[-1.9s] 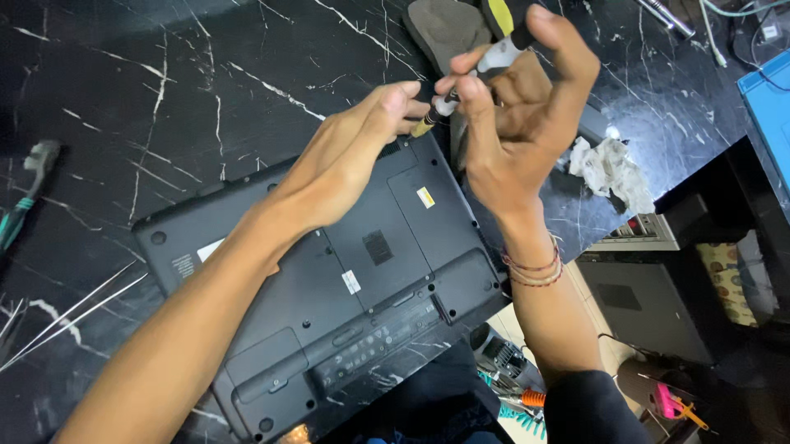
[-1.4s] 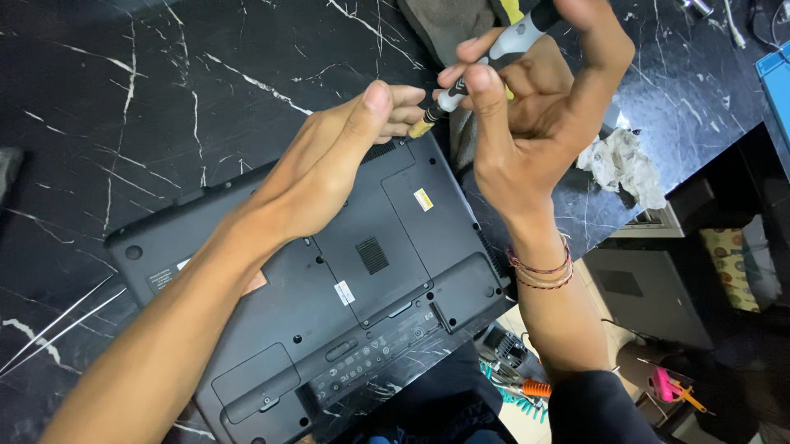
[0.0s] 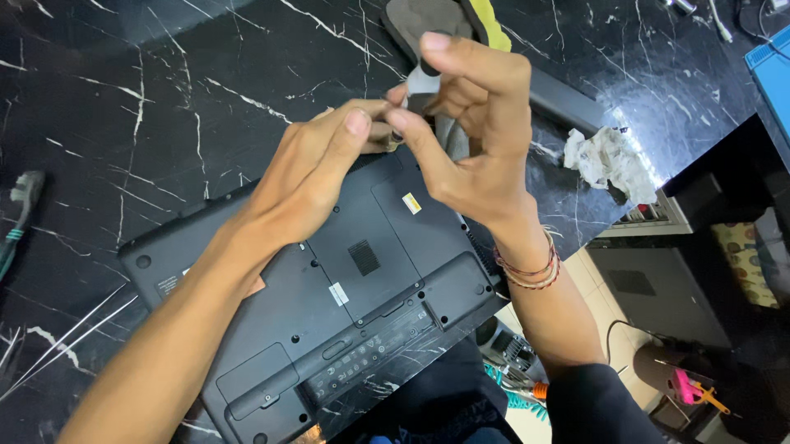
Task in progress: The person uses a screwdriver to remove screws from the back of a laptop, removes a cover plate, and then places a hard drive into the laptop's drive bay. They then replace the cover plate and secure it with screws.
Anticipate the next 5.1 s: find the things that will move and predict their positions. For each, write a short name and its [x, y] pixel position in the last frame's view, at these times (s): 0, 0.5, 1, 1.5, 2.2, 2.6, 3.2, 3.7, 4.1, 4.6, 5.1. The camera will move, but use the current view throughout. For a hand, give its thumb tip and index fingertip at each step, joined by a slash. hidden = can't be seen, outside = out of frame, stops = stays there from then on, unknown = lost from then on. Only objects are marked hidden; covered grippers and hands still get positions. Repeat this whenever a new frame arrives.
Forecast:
grey and black precision screwdriver: [417, 94] [431, 76] [450, 62] [448, 61] [416, 98] [413, 93] [414, 84] [435, 93] [421, 98] [427, 84] [425, 85]
left hand: [359, 117]/[404, 102] [367, 130]/[402, 95] [360, 117]/[396, 92] [366, 123]/[398, 98] [357, 109]/[402, 98] [311, 70]/[380, 79] [280, 58]/[380, 92] [286, 59]/[382, 101] [278, 58]/[383, 103] [295, 75]/[387, 117] [270, 65]/[377, 107]
right hand: [393, 109]/[441, 55] [391, 87]/[465, 21] [419, 63]/[500, 7] [417, 68]/[499, 6] [402, 125]/[439, 61] [414, 120]/[441, 58] [398, 101]/[444, 36] [397, 117]/[471, 40] [391, 126]/[452, 57] [418, 104]/[462, 36] [403, 103]/[457, 29]

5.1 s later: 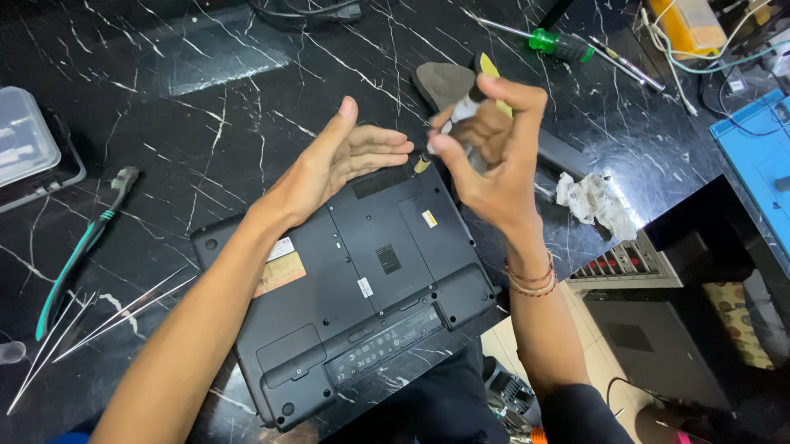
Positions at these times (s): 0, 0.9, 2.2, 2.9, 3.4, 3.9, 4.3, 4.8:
grey and black precision screwdriver: [453, 123] [448, 132] [426, 124] [368, 153] [364, 149] [331, 170] [342, 163] [338, 169]
left hand: [345, 102]/[410, 141] [350, 103]/[409, 140] [308, 100]/[391, 139] [316, 112]/[400, 144] [318, 109]/[396, 164] [314, 108]/[389, 170] [305, 101]/[377, 180] [308, 102]/[376, 182]
right hand: [434, 136]/[478, 88] [419, 144]/[470, 101] [408, 130]/[466, 77] [354, 160]/[401, 109] [351, 161]/[392, 108] [325, 191]/[337, 144] [328, 183]/[359, 123] [319, 191]/[348, 135]

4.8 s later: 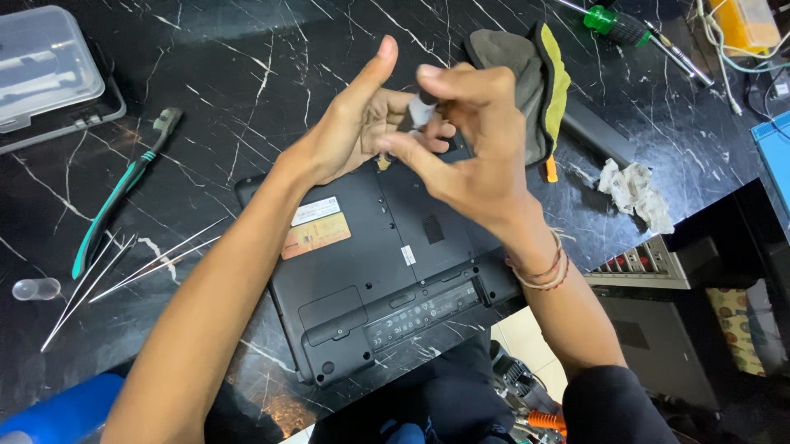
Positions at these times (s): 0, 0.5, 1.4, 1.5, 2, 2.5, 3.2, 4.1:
grey and black precision screwdriver: [411, 121] [414, 121] [414, 113] [414, 124] [398, 125] [412, 120] [438, 118] [489, 213]
left hand: [388, 44]/[438, 142] [390, 42]/[424, 147] [390, 45]/[462, 96] [391, 45]/[388, 136] [388, 43]/[398, 141] [390, 48]/[416, 148] [389, 47]/[454, 119] [456, 165]/[443, 190]
right hand: [384, 144]/[432, 83] [386, 144]/[437, 81] [396, 138]/[435, 75] [396, 140]/[437, 87] [393, 144]/[417, 94] [388, 136]/[434, 74] [417, 127]/[472, 65] [496, 201]/[525, 208]

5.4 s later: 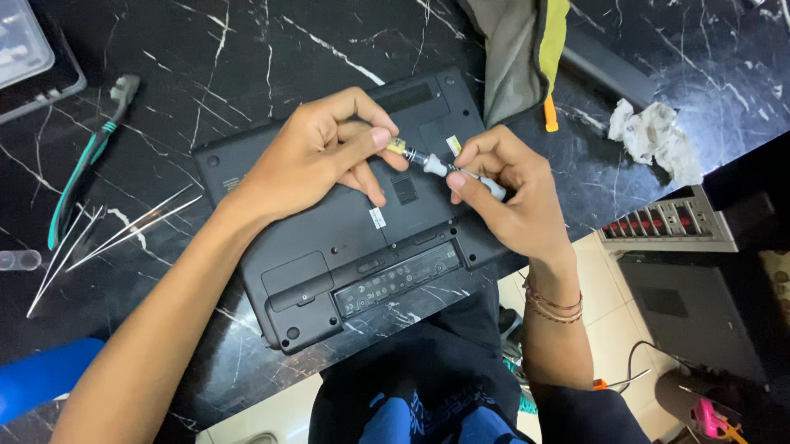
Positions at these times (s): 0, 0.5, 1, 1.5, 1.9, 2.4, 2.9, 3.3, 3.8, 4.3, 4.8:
grey and black precision screwdriver: [453, 174] [461, 184] [475, 297] [507, 325] [516, 324] [516, 315] [515, 307] [541, 224] [488, 176] [466, 190] [487, 222]
left hand: [388, 137]/[392, 138] [396, 152]/[386, 154] [388, 304]/[392, 297] [411, 329]/[416, 320] [425, 330]/[432, 325] [427, 316]/[431, 315] [422, 316]/[412, 276] [400, 208]/[414, 181] [374, 181]/[403, 199] [380, 183]/[408, 202] [383, 183]/[408, 204]
right hand: [450, 176]/[461, 169] [460, 182]/[477, 175] [473, 294]/[470, 282] [509, 324]/[506, 304] [520, 326]/[515, 305] [522, 318]/[514, 302] [541, 310]/[531, 300] [583, 218]/[554, 219] [515, 129]/[484, 160] [467, 194]/[458, 179] [483, 221]/[545, 164]

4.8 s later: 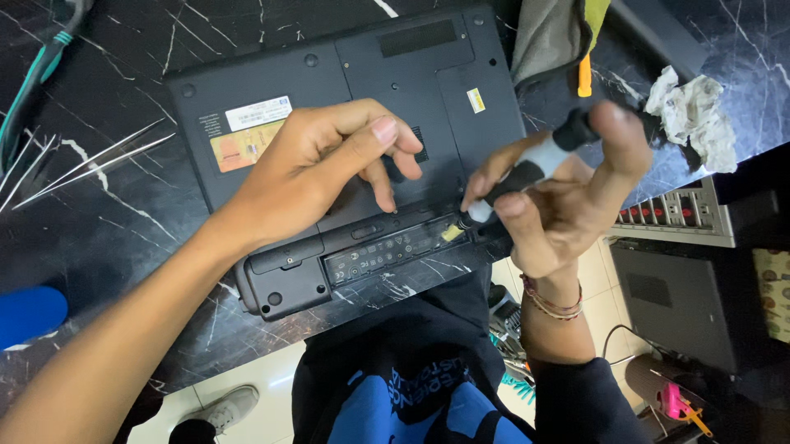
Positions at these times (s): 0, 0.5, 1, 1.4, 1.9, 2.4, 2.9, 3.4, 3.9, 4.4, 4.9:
grey and black precision screwdriver: [512, 185] [512, 193] [528, 153] [544, 147] [552, 166] [566, 179] [586, 193] [623, 209] [618, 220] stops
left hand: [392, 126]/[418, 157] [392, 127]/[420, 157] [425, 216]/[428, 186] [437, 232]/[422, 218] [447, 206]/[452, 199] [468, 219]/[483, 202] [496, 230]/[517, 197] [558, 193]/[575, 175] [568, 180]/[598, 172] [564, 176]/[595, 170] [572, 174]/[604, 168]
right hand: [504, 184]/[601, 115] [503, 198]/[586, 150] [520, 148]/[615, 84] [560, 136]/[631, 84] [562, 165]/[651, 119] [571, 180]/[655, 142] [585, 195]/[666, 166] [618, 220]/[658, 212] [605, 236]/[624, 227] [599, 238]/[615, 231] [600, 237]/[615, 225]

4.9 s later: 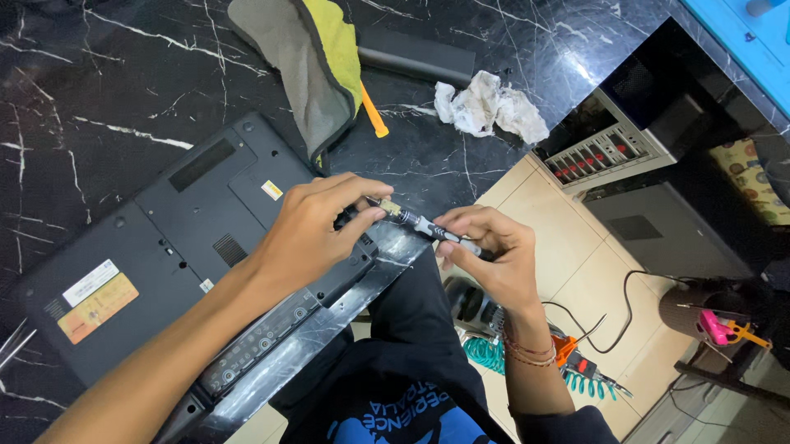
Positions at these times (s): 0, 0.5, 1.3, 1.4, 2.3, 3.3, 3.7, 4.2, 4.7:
grey and black precision screwdriver: [436, 232] [498, 207] [525, 183] [525, 177] [517, 129] [512, 137] [524, 142] [471, 176] [328, 252]
crumpled white tissue: [490, 107] [490, 107] [470, 150] [463, 157] [460, 127] stops
left hand: [378, 213]/[395, 198] [457, 175]/[482, 139] [472, 169]/[443, 155] [471, 151]/[443, 149] [463, 98]/[472, 71] [444, 107]/[461, 97] [479, 92]/[485, 101] [411, 151]/[422, 144] [231, 244]/[235, 226]
right hand: [442, 248]/[450, 232] [491, 214]/[484, 189] [514, 186]/[515, 170] [516, 181]/[517, 163] [516, 130]/[517, 111] [515, 142]/[514, 115] [525, 149]/[526, 122] [472, 185]/[467, 153] [331, 258]/[309, 233]

